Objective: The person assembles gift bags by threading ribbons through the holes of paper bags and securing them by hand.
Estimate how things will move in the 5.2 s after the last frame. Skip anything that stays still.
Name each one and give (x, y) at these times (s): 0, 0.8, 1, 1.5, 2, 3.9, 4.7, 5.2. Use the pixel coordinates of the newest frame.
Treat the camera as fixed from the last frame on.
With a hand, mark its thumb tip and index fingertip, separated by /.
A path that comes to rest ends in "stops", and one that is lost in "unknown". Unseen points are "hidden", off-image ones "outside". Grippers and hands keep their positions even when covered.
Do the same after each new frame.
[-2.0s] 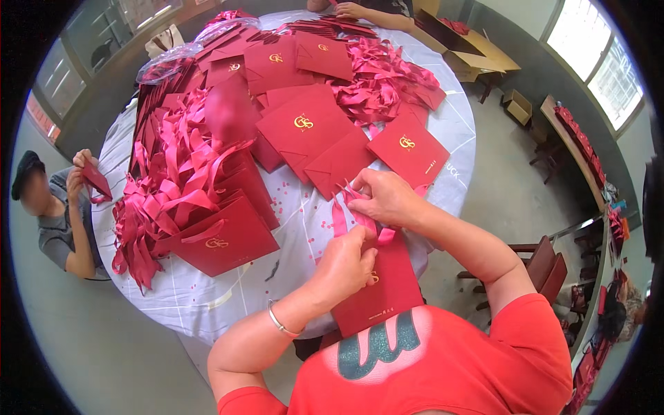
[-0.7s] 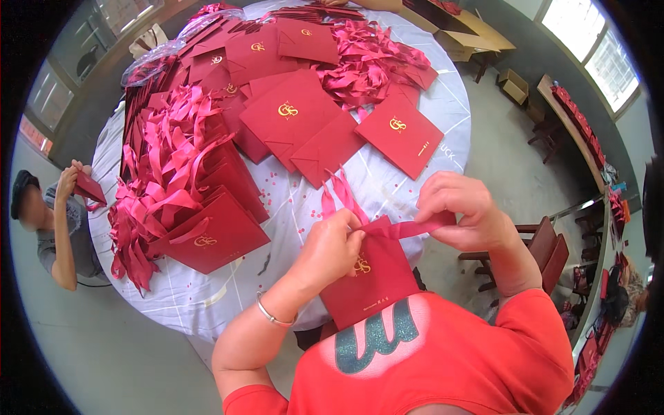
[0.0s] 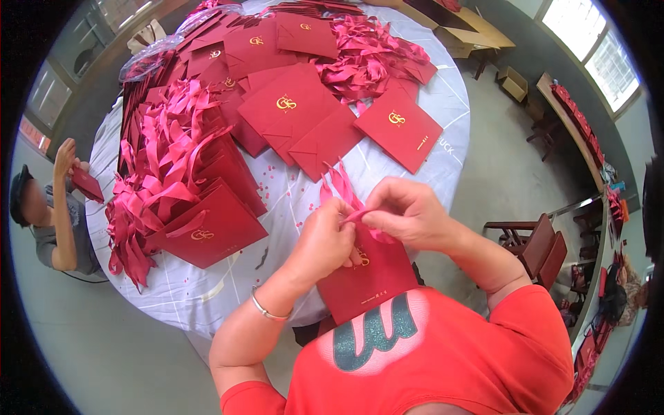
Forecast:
red paper gift bag with gold logo: (368, 272) (373, 258) stops
pink satin ribbon: (363, 216) (381, 206) (376, 203) (350, 220) (360, 213) (363, 225) (359, 231) (358, 231)
left hand: (356, 222)/(354, 219) (329, 231)/(343, 224) (329, 230)/(343, 222) (333, 227)/(345, 222) (341, 234)/(348, 235) (352, 242)/(347, 235) (349, 243)/(348, 230) (349, 242)/(349, 229)
right hand: (367, 219)/(370, 213) (383, 209)/(387, 203) (382, 207)/(379, 199) (361, 215)/(361, 208) (365, 207)/(361, 201) (369, 229)/(373, 222) (368, 235)/(372, 230) (367, 236)/(371, 231)

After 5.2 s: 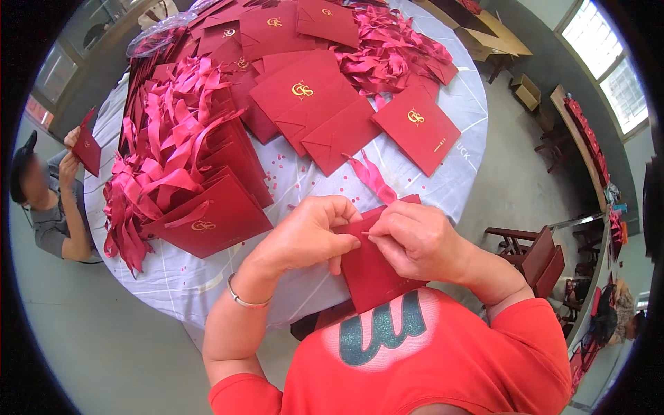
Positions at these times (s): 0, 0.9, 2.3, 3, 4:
pink satin ribbon: (369, 233) hidden (380, 267) (368, 235) (376, 218)
left hand: (358, 243)/(359, 229) (353, 240)/(356, 231) (359, 248)/(366, 238) (358, 252)/(355, 225) (321, 205)/(309, 228)
right hand: (378, 239)/(383, 235) (370, 242)/(371, 236) (355, 230)/(348, 210) (365, 150)/(371, 140) (406, 195)/(412, 200)

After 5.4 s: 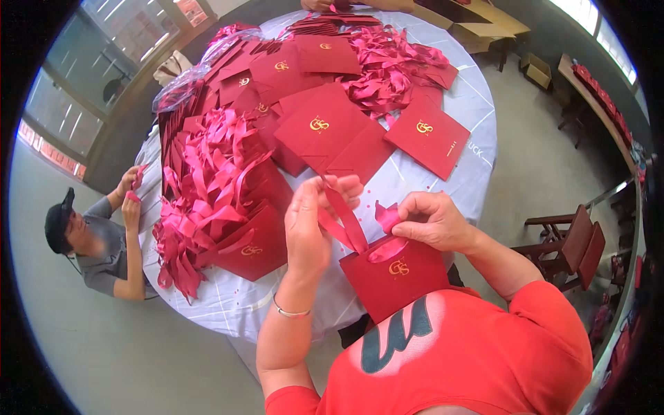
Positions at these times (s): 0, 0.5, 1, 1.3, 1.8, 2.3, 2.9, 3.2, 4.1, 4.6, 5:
red paper gift bag with gold logo: (396, 275) (252, 257) (269, 256) (269, 256) (269, 256) (269, 256) (269, 256) (269, 256) (269, 256) hidden hidden
pink satin ribbon: (387, 250) (248, 230) (246, 250) hidden hidden hidden hidden hidden hidden hidden hidden
red paper gift bag with gold logo: (427, 136) (427, 136) (427, 136) (427, 136) (427, 136) (428, 131) (412, 187) (407, 194) (394, 176) (405, 178) (392, 190)
left hand: (308, 184)/(332, 181) (168, 294)/(157, 275) (252, 284)/(214, 274) (283, 280)/(237, 269) (383, 218)/(374, 192) (378, 208)/(372, 188) (366, 196)/(352, 169) (358, 196)/(355, 169) (355, 197)/(345, 191) (356, 209)/(353, 209) (356, 205)/(344, 199)
right hand: (394, 232)/(400, 225) (254, 226)/(257, 209) (344, 205)/(330, 174) (382, 167)/(350, 145) (418, 168)/(428, 104) (428, 169)/(442, 103) (464, 206)/(389, 175) (455, 194)/(399, 195) (474, 151)/(415, 153) (408, 183)/(458, 119) (430, 194)/(453, 132)

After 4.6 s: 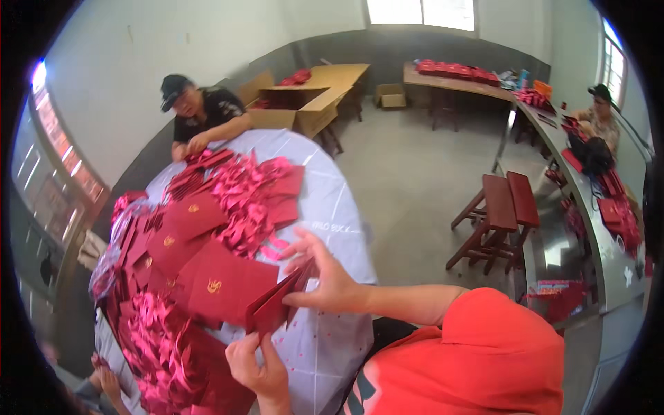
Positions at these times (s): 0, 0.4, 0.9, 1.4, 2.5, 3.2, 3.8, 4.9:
red paper gift bag with gold logo: (280, 299) (287, 309) (329, 320) hidden hidden hidden hidden hidden
left hand: (263, 337)/(258, 339) (259, 335)/(249, 335) (280, 330)/(275, 329) (275, 333)/(271, 332) (273, 326)/(268, 330) (270, 326)/(264, 317) (275, 356)/(272, 348) (268, 334)/(264, 335)
right hand: (287, 300)/(297, 229) (303, 301)/(299, 241) (335, 273)/(337, 265) (341, 277)/(341, 274) (339, 274)/(338, 275) (340, 277)/(340, 278) stops

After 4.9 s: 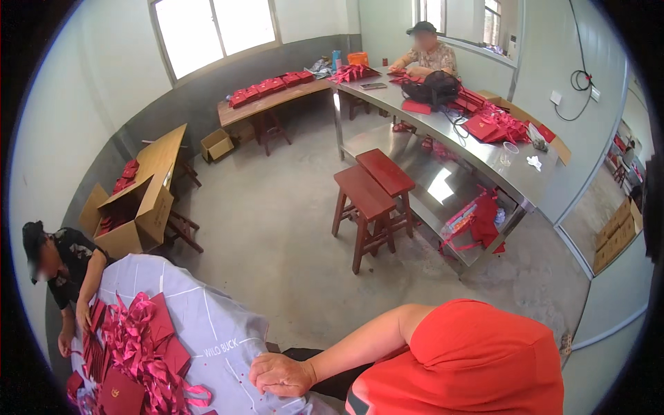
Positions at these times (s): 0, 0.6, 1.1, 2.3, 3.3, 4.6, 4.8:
pink satin ribbon: hidden hidden hidden (214, 388) (238, 399) (242, 410) (241, 413)
right hand: (269, 390)/(269, 390) (269, 381)/(268, 384) (178, 367)/(166, 359) (217, 391)/(199, 383) outside outside outside

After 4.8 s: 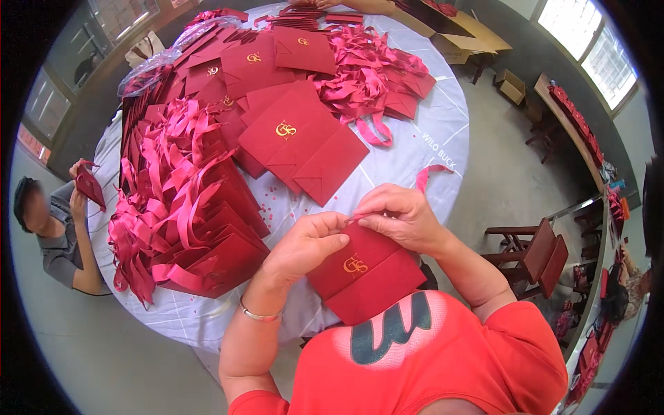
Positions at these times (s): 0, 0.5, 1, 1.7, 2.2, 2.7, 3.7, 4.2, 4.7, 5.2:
red paper gift bag with gold logo: (366, 270) (370, 273) (369, 275) (370, 280) (371, 275) (376, 279) (373, 275) (370, 277) stops
pink satin ribbon: (421, 185) (422, 183) (422, 186) (422, 192) (422, 189) (428, 192) (429, 199) (427, 201) (425, 206) (416, 198)
left hand: (350, 238)/(360, 229) (350, 241)/(357, 234) (356, 246)/(360, 236) (358, 254)/(362, 241) (362, 244)/(357, 244) (357, 248)/(363, 240) (358, 235)/(357, 241) (354, 235)/(359, 238) stops
right hand: (365, 217)/(363, 209) (367, 225)/(361, 218) (366, 225)/(361, 219) (365, 230)/(361, 227) (388, 219)/(384, 213) (373, 232)/(369, 226) (388, 245)/(384, 237) (377, 241)/(383, 239) (376, 243)/(384, 243) (369, 241)/(376, 238)

